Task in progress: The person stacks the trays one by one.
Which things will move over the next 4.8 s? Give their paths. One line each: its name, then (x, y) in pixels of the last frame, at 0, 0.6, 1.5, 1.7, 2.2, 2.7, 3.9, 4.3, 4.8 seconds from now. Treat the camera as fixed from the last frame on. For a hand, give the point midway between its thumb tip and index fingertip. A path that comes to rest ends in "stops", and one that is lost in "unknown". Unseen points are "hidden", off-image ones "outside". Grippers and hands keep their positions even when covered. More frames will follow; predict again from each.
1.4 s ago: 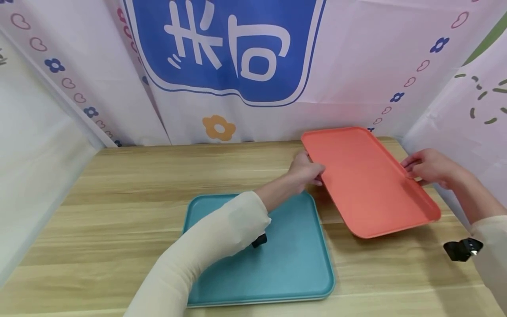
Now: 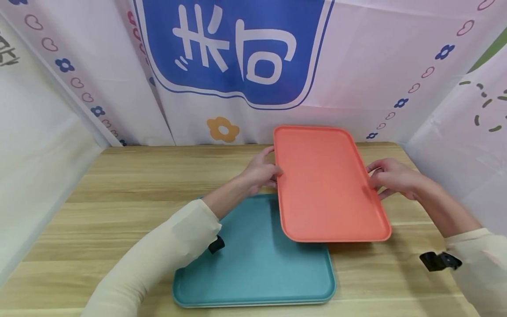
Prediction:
coral red plastic tray: (327, 182) (319, 184) (312, 196) (312, 200) (311, 206) (310, 206) (310, 197) (309, 197) (306, 197)
left hand: (274, 159) (266, 160) (262, 166) (262, 167) (264, 169) (263, 169) (253, 198) (251, 198) (246, 196)
right hand: (358, 178) (349, 183) (338, 165) (339, 158) (339, 156) (341, 157) (351, 154) stops

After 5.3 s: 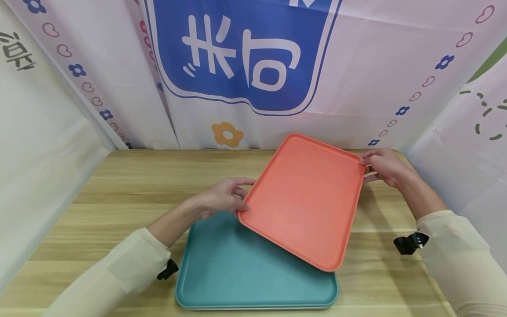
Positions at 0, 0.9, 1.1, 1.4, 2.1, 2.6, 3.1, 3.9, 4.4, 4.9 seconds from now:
coral red plastic tray: (306, 199) (298, 204) (298, 205) (297, 206) (295, 206) (294, 209) (292, 212) (290, 219) stops
left hand: (248, 194) (238, 193) (238, 193) (238, 195) (235, 194) (235, 191) (234, 189) (230, 191) stops
right hand: (350, 160) (339, 169) (339, 171) (339, 173) (338, 173) (334, 176) (334, 182) stops

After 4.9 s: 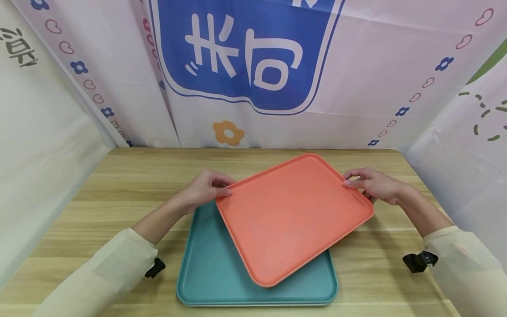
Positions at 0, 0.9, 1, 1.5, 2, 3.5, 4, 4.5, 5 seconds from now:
coral red plastic tray: (292, 217) (291, 204) (290, 203) (289, 202) (286, 200) (285, 202) (281, 202) (277, 203) (272, 205)
left hand: (228, 189) (221, 185) (221, 186) (220, 184) (218, 184) (217, 188) (214, 189) (210, 188) (206, 189)
right hand: (335, 185) (336, 181) (336, 181) (334, 183) (334, 188) (332, 188) (329, 189) (324, 188) (321, 190)

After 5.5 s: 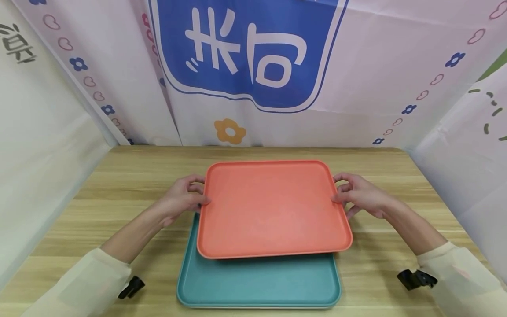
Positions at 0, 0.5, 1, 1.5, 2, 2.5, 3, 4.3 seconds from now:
coral red plastic tray: (273, 208) (271, 210) (267, 216) (264, 221) (264, 225) (263, 227) stops
left hand: (204, 191) (204, 193) (203, 195) (201, 196) (199, 199) (198, 201) (195, 204) (195, 212)
right hand: (322, 191) (321, 193) (319, 199) (317, 205) (317, 209) (317, 209) (317, 212) (317, 216)

